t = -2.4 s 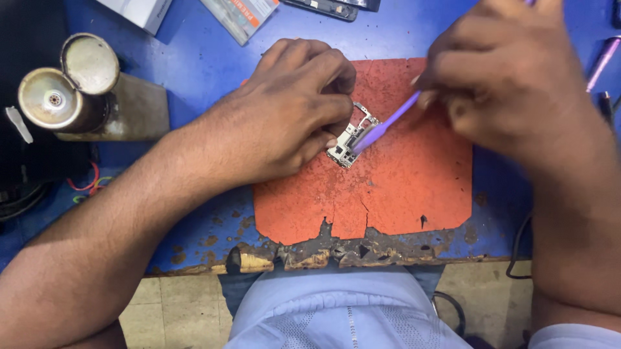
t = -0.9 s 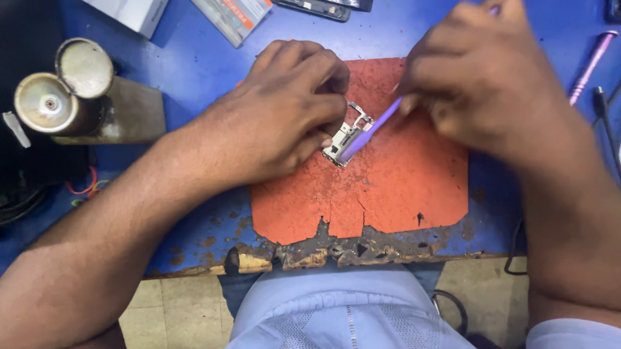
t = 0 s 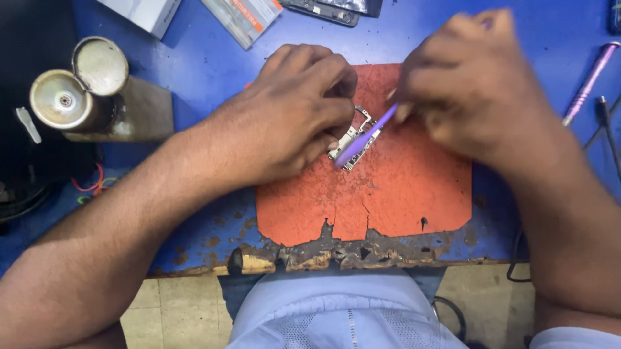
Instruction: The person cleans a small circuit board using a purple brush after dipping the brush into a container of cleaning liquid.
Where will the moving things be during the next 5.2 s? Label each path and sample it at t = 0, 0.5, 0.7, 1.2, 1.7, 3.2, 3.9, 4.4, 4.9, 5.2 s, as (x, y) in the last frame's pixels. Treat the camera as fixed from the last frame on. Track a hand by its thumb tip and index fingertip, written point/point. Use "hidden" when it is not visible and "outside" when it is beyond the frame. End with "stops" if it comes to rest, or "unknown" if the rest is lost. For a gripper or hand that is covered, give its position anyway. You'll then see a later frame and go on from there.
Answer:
purple toothbrush: (391, 111) (402, 102) (380, 123) (399, 98) (385, 117) (388, 114) (390, 123) (416, 95) (393, 124) (393, 123)
right hand: (417, 98)/(416, 97) (421, 97)/(420, 98) (409, 106)/(409, 109) (414, 97)/(413, 100) (416, 97)/(417, 105) (410, 105)/(410, 104) (420, 104)/(415, 107) (426, 99)/(428, 91) (421, 113)/(421, 107) (419, 111)/(421, 107)

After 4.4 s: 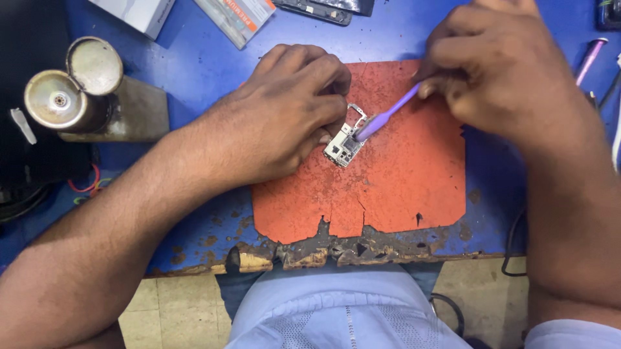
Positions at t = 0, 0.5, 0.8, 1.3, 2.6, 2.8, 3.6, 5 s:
purple toothbrush: (412, 92) (390, 121) (390, 121) (412, 93) hidden hidden (392, 105) (408, 98)
right hand: (422, 96)/(424, 88) (418, 110)/(417, 104) (416, 108)/(418, 104) (428, 92)/(426, 85) (410, 94)/(418, 84) (406, 98)/(414, 88) (414, 92)/(413, 90) (422, 96)/(430, 89)

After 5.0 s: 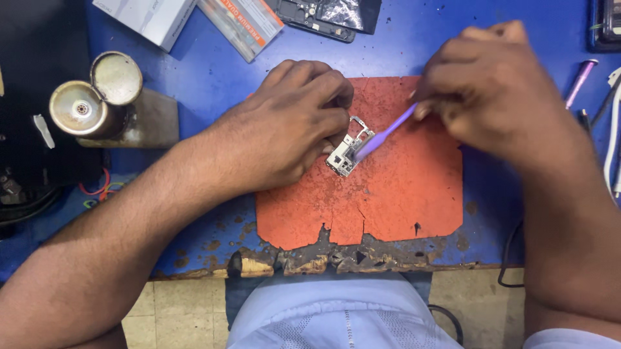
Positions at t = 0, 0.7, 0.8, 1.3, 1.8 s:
purple toothbrush: (408, 113) (410, 108) (385, 133) hidden hidden
right hand: (420, 112)/(428, 105) (418, 109)/(419, 104) (407, 125)/(407, 120) (431, 110)/(426, 104) (425, 104)/(429, 94)

